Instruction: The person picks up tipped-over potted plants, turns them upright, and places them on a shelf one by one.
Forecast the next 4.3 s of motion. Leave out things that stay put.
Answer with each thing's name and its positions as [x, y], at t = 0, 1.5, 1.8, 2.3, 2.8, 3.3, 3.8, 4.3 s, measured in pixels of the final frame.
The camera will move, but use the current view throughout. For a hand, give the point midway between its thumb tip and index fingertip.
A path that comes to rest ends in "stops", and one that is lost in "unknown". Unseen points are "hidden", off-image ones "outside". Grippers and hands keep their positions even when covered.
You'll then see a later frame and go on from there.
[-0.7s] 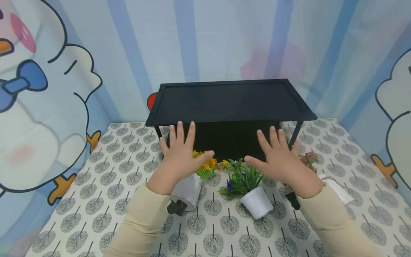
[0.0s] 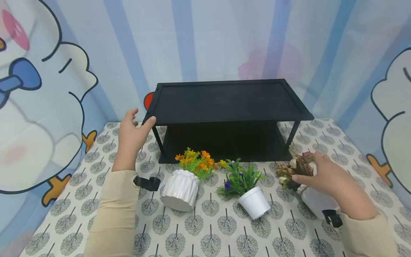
red and cream roses in white ribbed pot: [311, 191] [312, 186] [312, 186] [314, 185] [312, 178] [315, 179] [322, 187] [322, 186]
right hand: [296, 160] [309, 184] [309, 185] [311, 183] [308, 176] [311, 178] [316, 188] [315, 185]

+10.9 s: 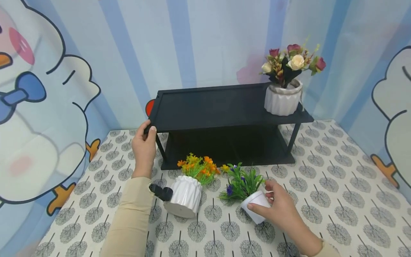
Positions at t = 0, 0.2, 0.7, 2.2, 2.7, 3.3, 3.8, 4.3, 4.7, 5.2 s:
purple-flowered green plant in small white pot: [251, 197] [251, 197] [251, 197] [250, 195] [249, 189] [250, 185] [252, 185] [258, 186] [258, 186] [262, 177]
right hand: [252, 187] [252, 189] [250, 195] [250, 192] [250, 186] [250, 181] [252, 180] [257, 185] [257, 185] [259, 174]

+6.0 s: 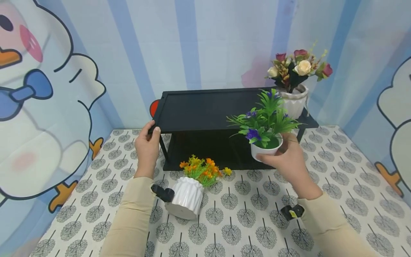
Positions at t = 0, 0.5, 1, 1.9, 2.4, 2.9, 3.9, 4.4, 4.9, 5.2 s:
purple-flowered green plant in small white pot: [266, 143] [259, 117] [248, 103] [241, 98] stops
left hand: [159, 124] [160, 124] [159, 124] [159, 125] [159, 124] [159, 124] [160, 124] [169, 142] [176, 173] [182, 183]
right hand: [261, 140] [253, 119] [243, 108] [239, 106] [238, 107] [237, 108] [236, 110] [255, 114] [289, 112] [306, 113]

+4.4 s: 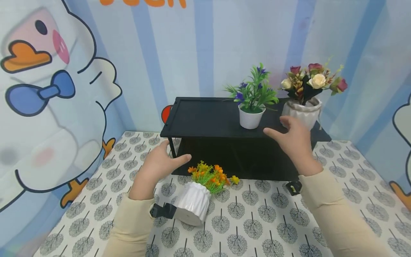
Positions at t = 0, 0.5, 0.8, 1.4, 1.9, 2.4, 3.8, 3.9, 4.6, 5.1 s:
orange and yellow flowers in white ribbed pot: [197, 189] [197, 189] [197, 189] [198, 188] [198, 189] [198, 188] [201, 189] [202, 190] [195, 197] [189, 198]
left hand: [180, 146] [185, 177] [190, 187] [193, 193] [193, 193] [191, 194] [191, 190] [192, 190] [186, 196] [181, 198]
right hand: [267, 123] [301, 123] [318, 125] [316, 131] [311, 130] stops

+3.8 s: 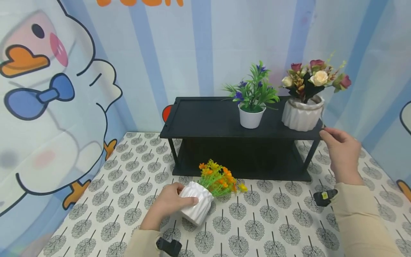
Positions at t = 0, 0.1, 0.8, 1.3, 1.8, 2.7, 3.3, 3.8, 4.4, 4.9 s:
orange and yellow flowers in white ribbed pot: [202, 190] [203, 190] [196, 197] [190, 199] [188, 199] [190, 195] [190, 200] [183, 189] [184, 154] [185, 129]
left hand: [192, 191] [193, 191] [186, 197] [182, 199] [181, 200] [186, 194] [187, 198] [185, 188] [185, 159] [188, 136]

